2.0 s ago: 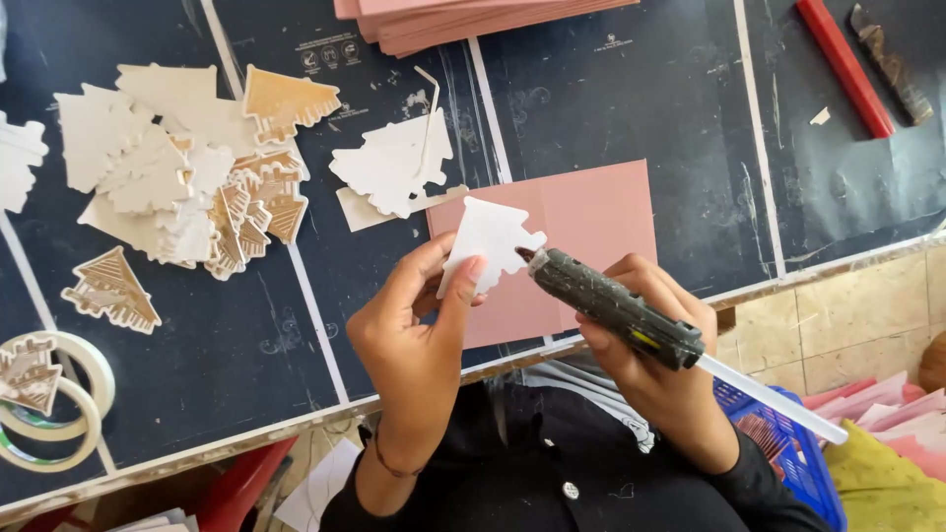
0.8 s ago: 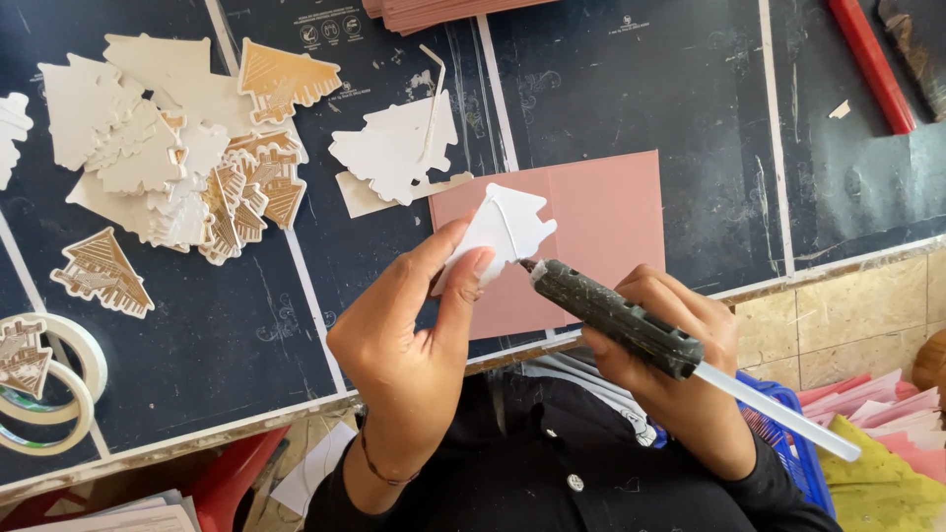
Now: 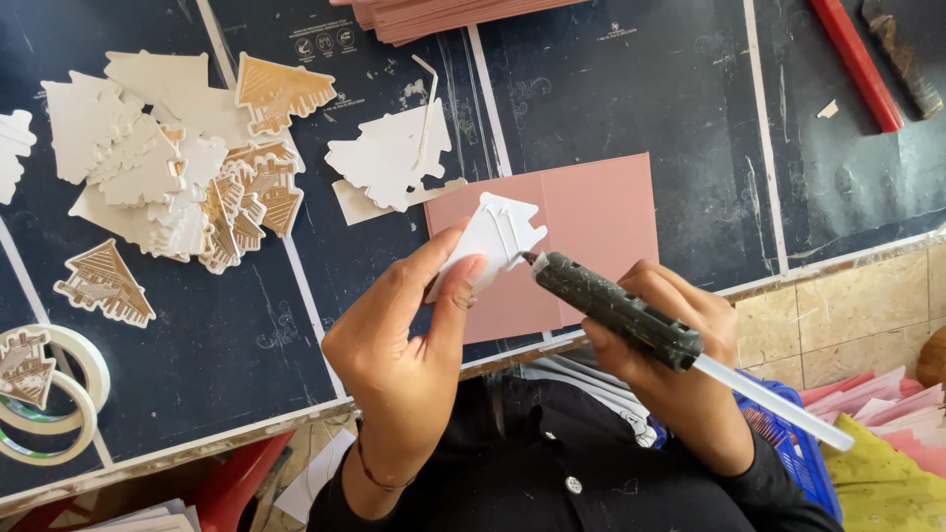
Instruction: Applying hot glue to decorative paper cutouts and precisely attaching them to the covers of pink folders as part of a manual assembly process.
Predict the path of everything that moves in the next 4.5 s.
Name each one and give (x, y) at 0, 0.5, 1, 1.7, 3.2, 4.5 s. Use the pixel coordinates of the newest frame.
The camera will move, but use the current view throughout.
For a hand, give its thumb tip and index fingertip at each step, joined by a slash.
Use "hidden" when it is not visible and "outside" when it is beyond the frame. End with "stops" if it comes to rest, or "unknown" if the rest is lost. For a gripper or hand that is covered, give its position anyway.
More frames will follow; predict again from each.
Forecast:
black hot glue gun: (618, 309) (633, 288) (663, 286) (820, 179) stops
gold and white house cutout: (492, 239) (498, 248) (497, 221) (480, 173) (538, 263) (535, 264)
left hand: (473, 265)/(457, 236) (482, 270)/(465, 238) (473, 243)/(459, 219) (468, 200)/(457, 194) (512, 279)/(494, 292) (513, 284)/(491, 298)
right hand: (587, 311)/(614, 322) (595, 296)/(630, 309) (631, 292)/(657, 287) (643, 233)/(659, 215) (571, 271)/(580, 257) (565, 265)/(568, 253)

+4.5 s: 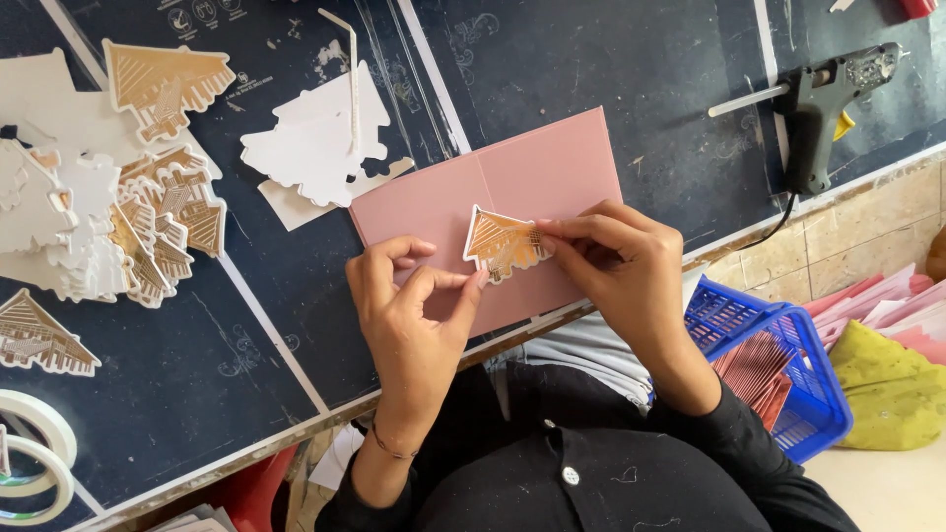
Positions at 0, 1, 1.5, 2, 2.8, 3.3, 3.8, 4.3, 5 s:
black hot glue gun: (831, 92) (831, 92) (831, 92) (831, 92) (831, 92) (831, 92) (825, 98) (893, 141) (712, 261)
gold and white house cutout: (506, 244) (502, 244) (506, 245) (525, 262) (525, 262) (525, 262) (525, 262) hidden hidden
gold and white house cutout: (163, 86) (163, 86) (163, 86) (163, 86) (163, 86) (163, 86) (163, 86) (163, 86) (391, 213)
pink folder: hidden hidden hidden hidden outside outside outside (512, 244) (512, 244)
left hand: (485, 269)/(462, 288) (484, 269)/(462, 287) (495, 260)/(441, 210) (610, 257)/(576, 121) outside unknown
right hand: (542, 238)/(543, 225) (543, 239)/(543, 226) (538, 238)/(559, 199) (689, 203)/(696, 186) (785, 149)/(850, 121) (785, 150)/(845, 117) (783, 128)/(845, 117) (857, 174)/(853, 145) (664, 309)/(646, 274)

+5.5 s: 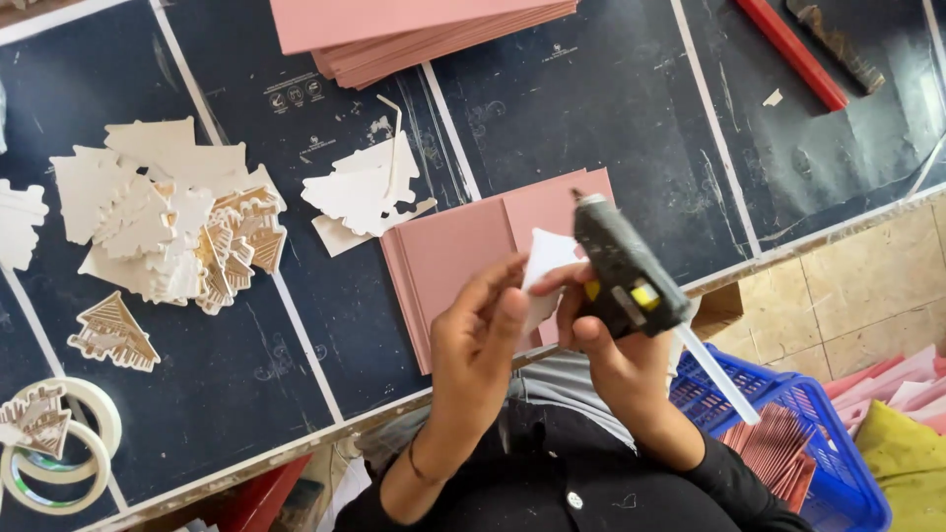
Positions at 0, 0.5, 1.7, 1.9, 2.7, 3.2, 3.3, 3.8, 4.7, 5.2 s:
black hot glue gun: (627, 266) (630, 300) (591, 302) (586, 312) (599, 288) (584, 310) (587, 312) (596, 284) (756, 174) (750, 158)
gold and white house cutout: (548, 269) (513, 266) (501, 260) (497, 254) (500, 264) (482, 253) (482, 253) (485, 260) (481, 248) (493, 243)
left hand: (535, 297)/(527, 262) (500, 285)/(485, 271) (484, 277)/(477, 260) (477, 272)/(467, 254) (483, 279)/(475, 261) (460, 270)/(450, 255) (460, 270)/(449, 255) (467, 275)/(457, 260) (446, 266)/(444, 246) (482, 265)/(473, 276)
right hand: (571, 318)/(574, 281) (598, 321)/(586, 317) (558, 310)/(595, 316) (557, 319)/(596, 324) (566, 298)/(601, 301) (560, 319)/(599, 324) (562, 322)/(602, 326) (566, 292)/(609, 304) (724, 211)/(770, 187) (552, 297)/(562, 262)

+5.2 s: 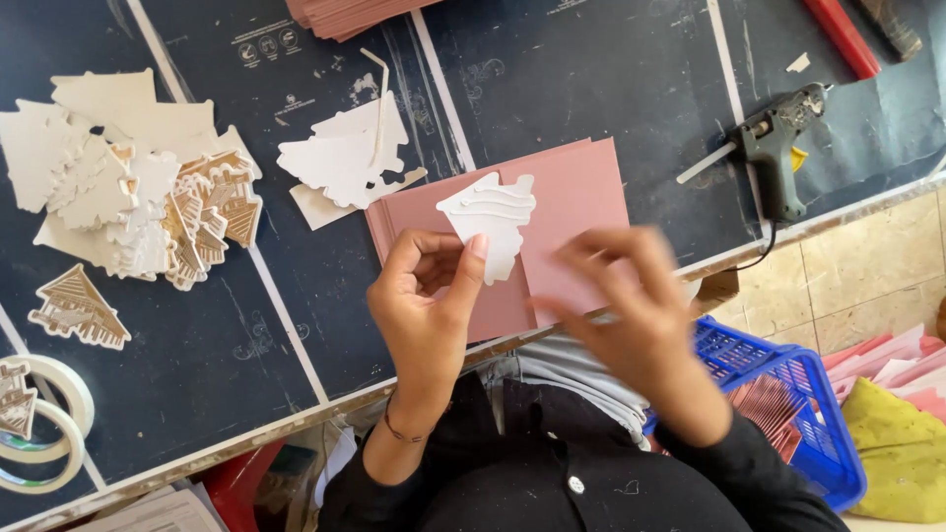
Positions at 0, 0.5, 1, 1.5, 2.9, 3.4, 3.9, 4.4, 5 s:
gold and white house cutout: (491, 219) (549, 202) (534, 241) (522, 255) (518, 260) (517, 259) (518, 260) (534, 260) (554, 260)
left hand: (479, 243)/(469, 255) (495, 257)/(489, 256) (489, 270)/(486, 274) (497, 277)/(479, 291) (494, 282)/(479, 296) (495, 281)/(478, 298) (490, 288)/(461, 296) (627, 240)/(619, 143) (588, 230)/(582, 147)
right hand: (553, 278)/(566, 241) (584, 228)/(595, 231) (578, 247)/(587, 229) (556, 259)/(567, 241) (551, 258)/(562, 248) (553, 257)/(564, 247) (554, 259)/(567, 248) (641, 225)/(655, 222) (647, 235)/(652, 228)

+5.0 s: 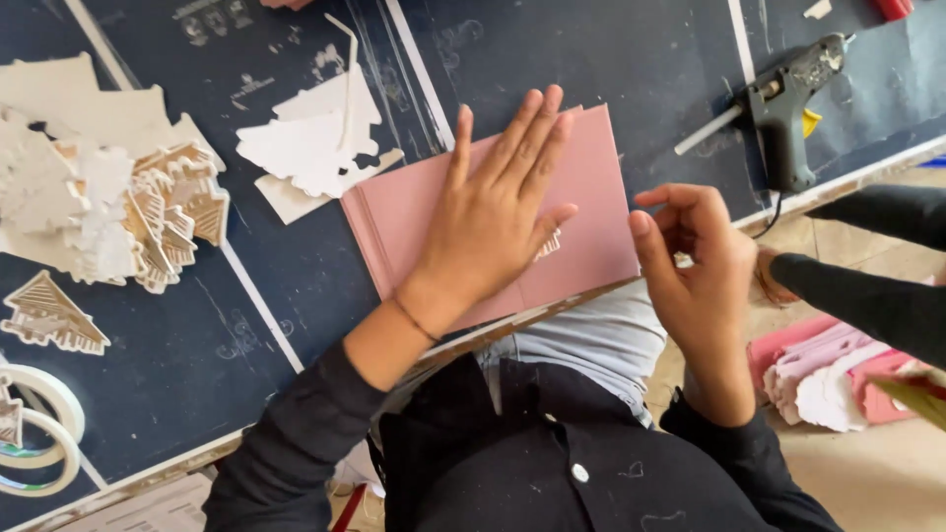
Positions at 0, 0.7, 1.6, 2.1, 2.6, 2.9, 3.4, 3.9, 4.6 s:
black hot glue gun: (789, 89) (789, 89) (789, 89) (789, 89) (785, 93) (793, 68) (785, 79) (781, 84) (794, 87)
gold and white house cutout: (544, 242) (447, 255) (507, 230) (507, 230) hidden hidden hidden hidden hidden
gold and white house cutout: hidden hidden hidden (182, 178) (182, 178) (182, 178) (182, 178) (188, 196) (162, 180)
left hand: (580, 209)/(570, 118) (423, 340)/(428, 308) unknown
right hand: (643, 214)/(648, 206) (590, 243)/(614, 208) (752, 162)/(815, 116) (754, 142)/(815, 104) (761, 135)/(814, 106) (761, 116)/(820, 94) (763, 122)/(808, 98) (757, 128)/(804, 100) (771, 127)/(808, 108)

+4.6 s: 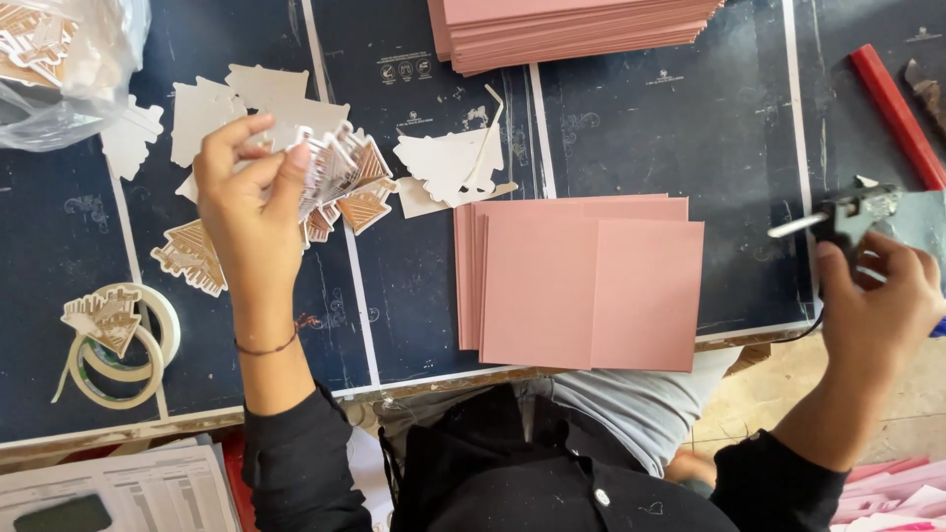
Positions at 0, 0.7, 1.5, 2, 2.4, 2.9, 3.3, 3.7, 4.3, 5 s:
black hot glue gun: (854, 216) (852, 304) (742, 340) (733, 335) (723, 343) (700, 360) (742, 338) (722, 340) (819, 285) (843, 204)
gold and white house cutout: (331, 167) (565, 288) (607, 278) (606, 285) (607, 275) (597, 262) (599, 275) (593, 270) (568, 255) (578, 251)
left hand: (300, 148)/(307, 174) (561, 266)/(542, 219) (599, 295)/(588, 272) (601, 302)/(592, 276) (594, 295)/(589, 273) (579, 281)/(575, 257) (585, 293)/(580, 270) (577, 286)/(573, 264) (551, 264)/(545, 243) (572, 269)/(554, 274)
right hand: (829, 245)/(864, 237) (826, 351)/(781, 310) (700, 351)/(681, 351) (691, 346)/(696, 346) (684, 352)/(697, 350) (664, 366)/(686, 371) (699, 347)/(713, 355) (682, 351)/(702, 359) (782, 289)/(789, 298) (711, 282)/(732, 265)

